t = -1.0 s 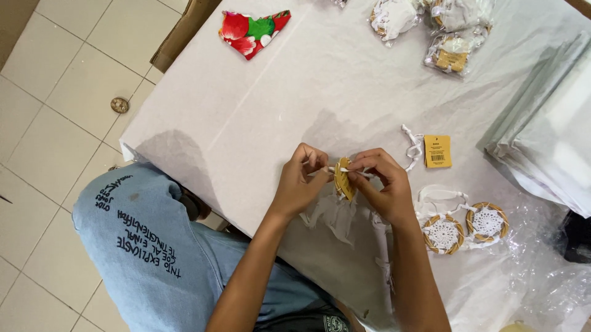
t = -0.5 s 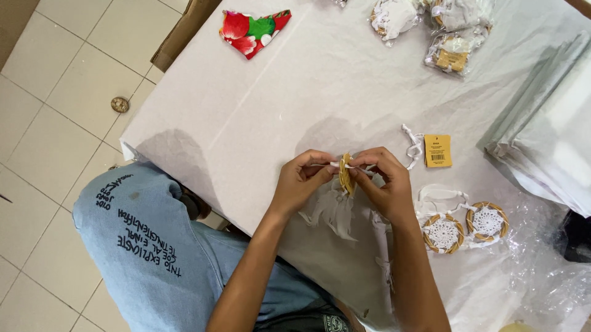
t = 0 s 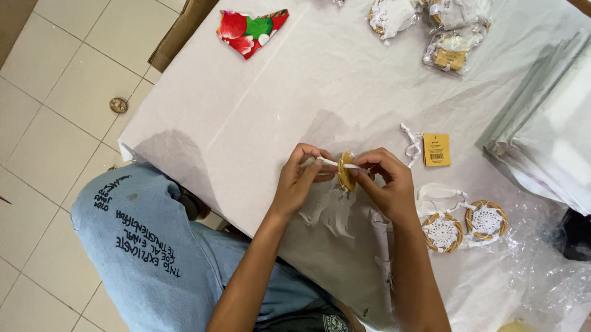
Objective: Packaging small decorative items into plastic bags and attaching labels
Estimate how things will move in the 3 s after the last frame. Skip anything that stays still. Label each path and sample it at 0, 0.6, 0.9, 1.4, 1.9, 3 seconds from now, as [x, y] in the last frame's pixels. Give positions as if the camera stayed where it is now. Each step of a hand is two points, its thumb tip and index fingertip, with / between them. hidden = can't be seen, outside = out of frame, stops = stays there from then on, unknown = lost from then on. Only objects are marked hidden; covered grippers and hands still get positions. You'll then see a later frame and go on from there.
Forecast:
small wicker dreamcatcher with white cord and feathers: [344, 176] [340, 181] [348, 179] [347, 171] [353, 168] [356, 171]
left hand: [321, 160]/[322, 158] [330, 168]/[330, 171] [342, 166]/[345, 166] [346, 166]/[348, 164] [352, 179]/[358, 175] [351, 174]/[352, 173]

